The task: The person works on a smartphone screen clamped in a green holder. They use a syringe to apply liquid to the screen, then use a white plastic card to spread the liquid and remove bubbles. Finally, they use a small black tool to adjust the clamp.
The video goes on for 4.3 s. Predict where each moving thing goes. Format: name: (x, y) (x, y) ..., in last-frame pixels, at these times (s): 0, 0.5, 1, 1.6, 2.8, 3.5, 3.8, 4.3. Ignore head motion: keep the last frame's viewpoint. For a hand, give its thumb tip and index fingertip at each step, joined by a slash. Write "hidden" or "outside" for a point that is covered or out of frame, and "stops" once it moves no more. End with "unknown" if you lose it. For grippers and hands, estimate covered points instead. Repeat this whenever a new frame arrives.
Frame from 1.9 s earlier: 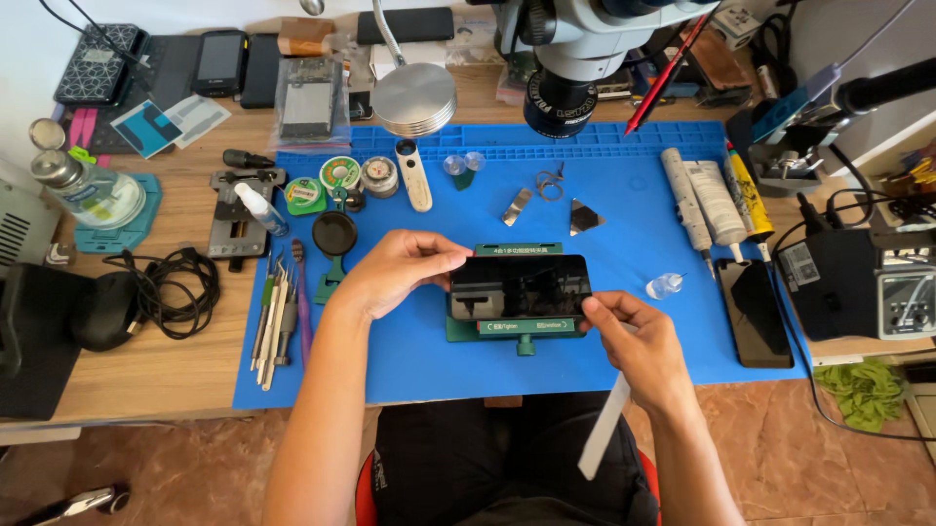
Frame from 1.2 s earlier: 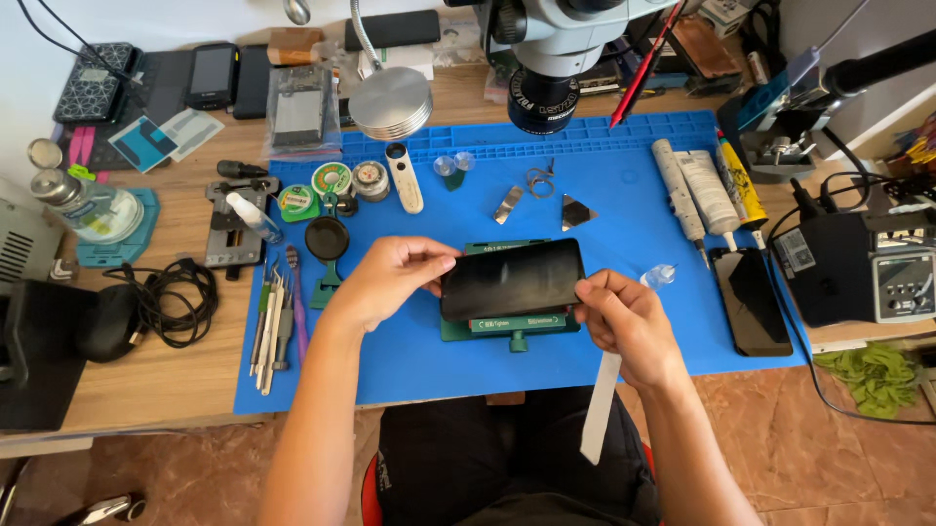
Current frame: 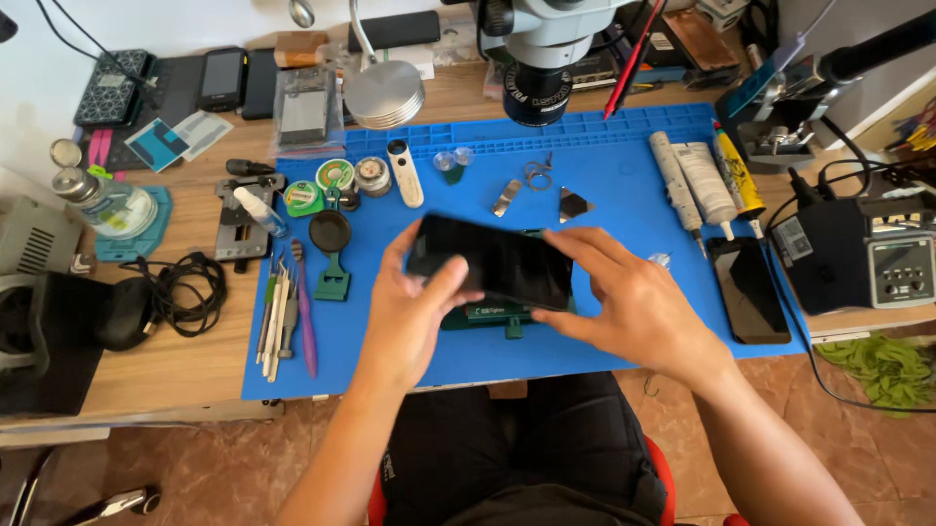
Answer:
black smartphone: (491, 264) (502, 274) (499, 273) (498, 274) (497, 275) (511, 269) stops
long white plastic card strip: (633, 353) (656, 381) (633, 393) (535, 459) (521, 464) (541, 455) (538, 462) (524, 456)
left hand: (459, 266)/(427, 222) (472, 302)/(442, 250) (472, 312)/(441, 245) (461, 306)/(453, 247) (463, 308)/(451, 248) (512, 299)/(521, 288) (519, 306)/(520, 304) (516, 316)/(526, 304)
right hand: (541, 319)/(545, 235) (556, 302)/(557, 251) (574, 295)/(586, 260) (518, 326)/(503, 345) (507, 333)/(518, 347) (519, 325)/(493, 345) (510, 338)/(512, 359) (522, 328)/(509, 374)

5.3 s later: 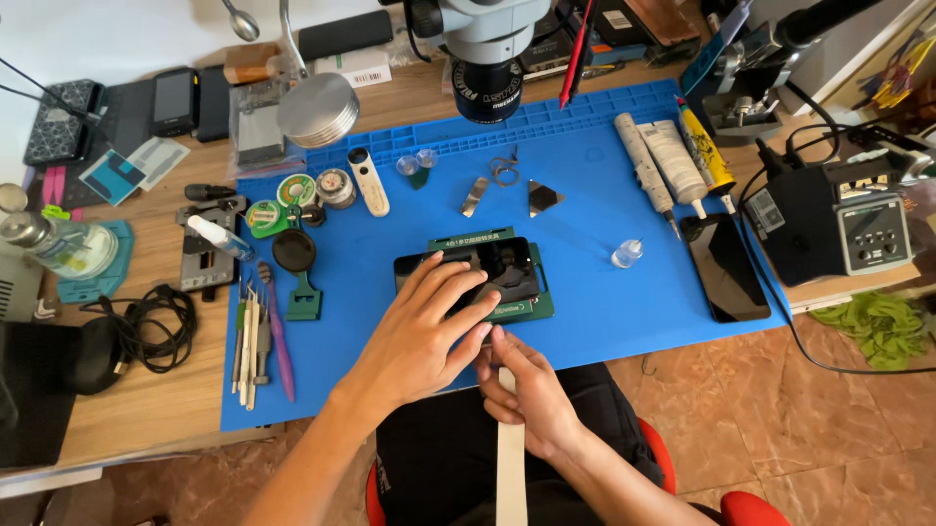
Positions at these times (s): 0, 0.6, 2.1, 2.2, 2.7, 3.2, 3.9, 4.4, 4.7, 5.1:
long white plastic card strip: (510, 456) (515, 456) (562, 446) (601, 420) (533, 241) (606, 276) (573, 268) (571, 264) (569, 263) (560, 245)
left hand: (486, 323)/(497, 299) (492, 323)/(502, 285) (466, 312)/(477, 219) (469, 341)/(477, 225) (560, 305)/(525, 291) (437, 232)/(450, 218) (379, 256)/(395, 247) stops
right hand: (496, 328)/(483, 364) (500, 326)/(482, 378) (519, 334)/(477, 377) (604, 330)/(554, 333) (566, 228)/(553, 200) (590, 230)/(583, 223) (537, 242)/(543, 256) stops

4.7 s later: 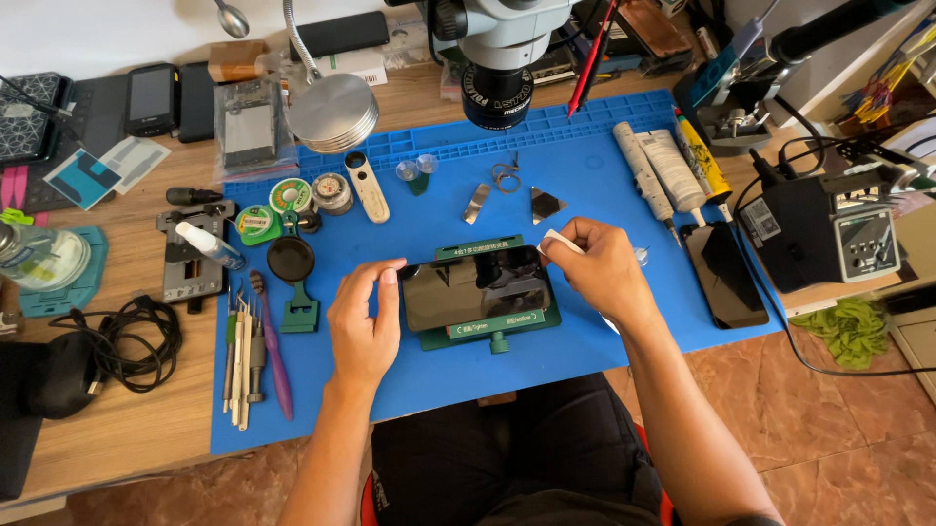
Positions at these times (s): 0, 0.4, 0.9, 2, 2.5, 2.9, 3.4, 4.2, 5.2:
long white plastic card strip: (579, 272) (569, 253) (572, 257) (573, 259) (573, 259) (575, 260) (578, 272) (582, 296) (609, 295)
right hand: (547, 249)/(553, 264) (551, 251)/(558, 264) (549, 252)/(559, 266) (546, 251)/(555, 265) (546, 252)/(557, 267) (548, 255)/(558, 270) (551, 265)/(562, 281) (558, 296)/(568, 312) (582, 288)/(573, 291)

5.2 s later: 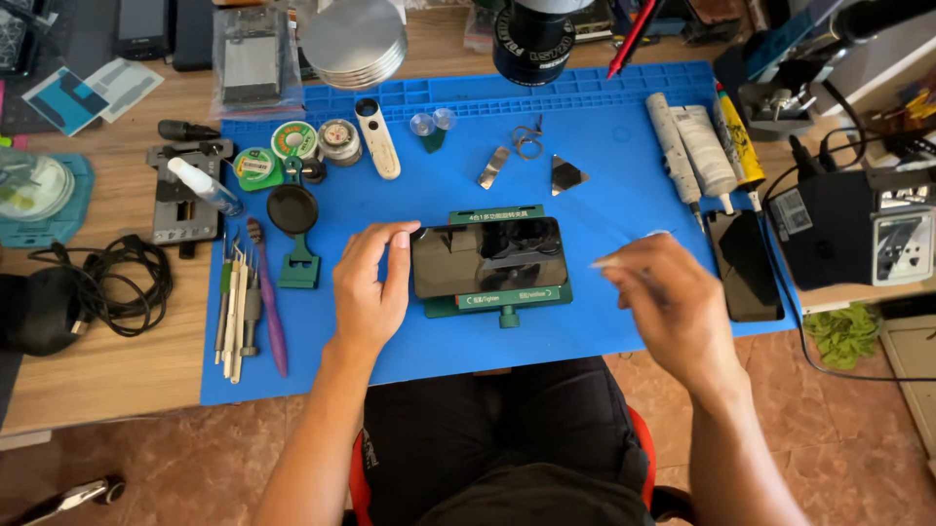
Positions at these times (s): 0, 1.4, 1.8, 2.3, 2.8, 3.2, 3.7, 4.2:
long white plastic card strip: (636, 278) (693, 286) (679, 281) (646, 271) (580, 256) (626, 244) (692, 279) (692, 273)
right hand: (607, 267)/(597, 270) (560, 279)/(561, 280) (550, 278)/(551, 285) (522, 280)/(525, 285) (463, 283)/(472, 288) (522, 265)/(503, 270) (586, 285)/(580, 284) (578, 282)/(576, 284)

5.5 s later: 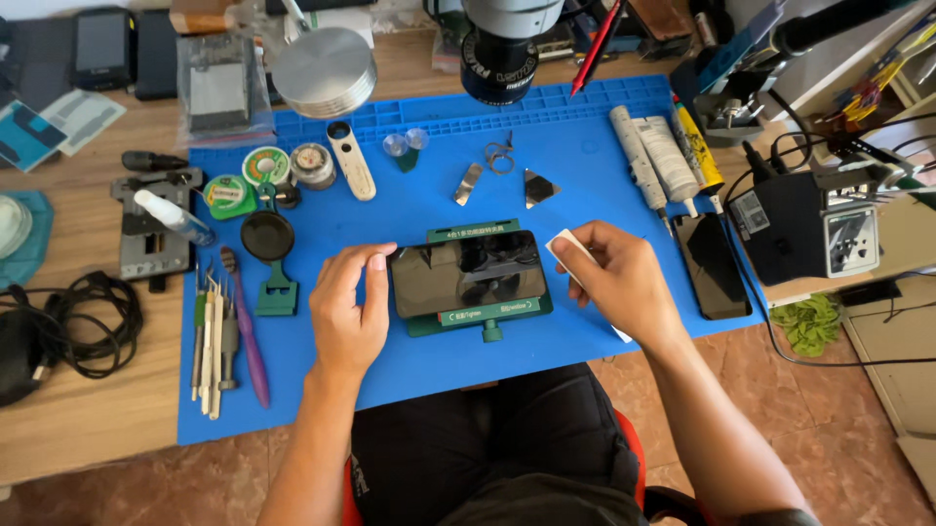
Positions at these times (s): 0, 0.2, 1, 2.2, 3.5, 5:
long white plastic card strip: (588, 275) (576, 259) (572, 254) (565, 241) (576, 283) (590, 336)
right hand: (559, 245)/(557, 262) (546, 235)/(547, 255) (537, 229)/(539, 247) (538, 235)/(541, 248) (550, 283)/(550, 297) (548, 288)/(550, 303)

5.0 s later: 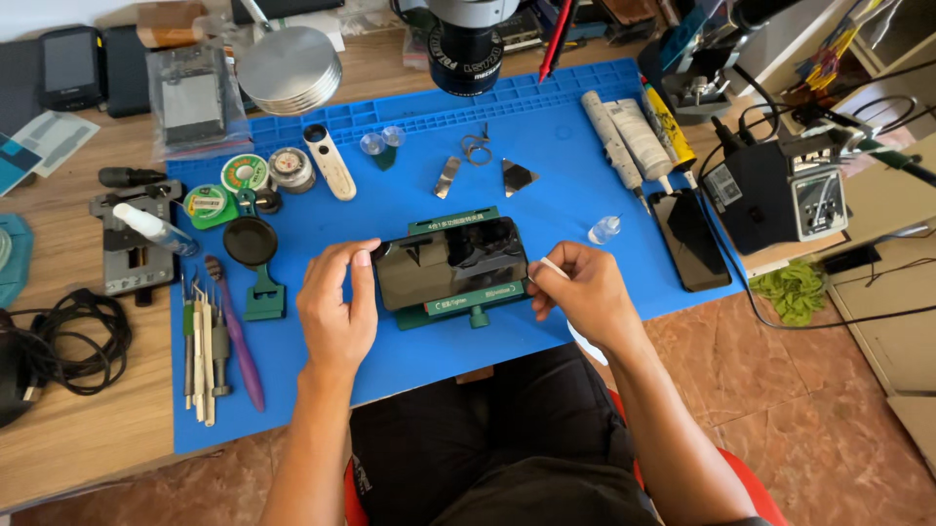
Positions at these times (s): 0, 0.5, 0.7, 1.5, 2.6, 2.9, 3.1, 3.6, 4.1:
long white plastic card strip: (573, 313) (636, 203) (563, 137) (571, 150) (566, 176) (566, 176) (566, 176) hidden hidden
green clamp arm with black screw knob: (256, 266) (256, 266) (256, 266) (256, 266) (305, 306) (507, 230) (550, 186) (521, 158) (515, 161)
left hand: (358, 252)/(378, 242) (356, 251)/(374, 244) (352, 251)/(372, 242) (358, 251)/(374, 244) (360, 319)/(320, 284) (547, 314)/(524, 247) (542, 230)/(542, 173) (495, 185)/(505, 152) (495, 189)/(500, 163)
right hand: (531, 270)/(533, 285) (493, 206)/(501, 206) (496, 206)/(506, 205) (482, 206)/(482, 204) (581, 255)/(557, 210) (547, 202)/(471, 197) (582, 116)/(548, 103) (538, 98)/(531, 100) (532, 114)/(528, 131)

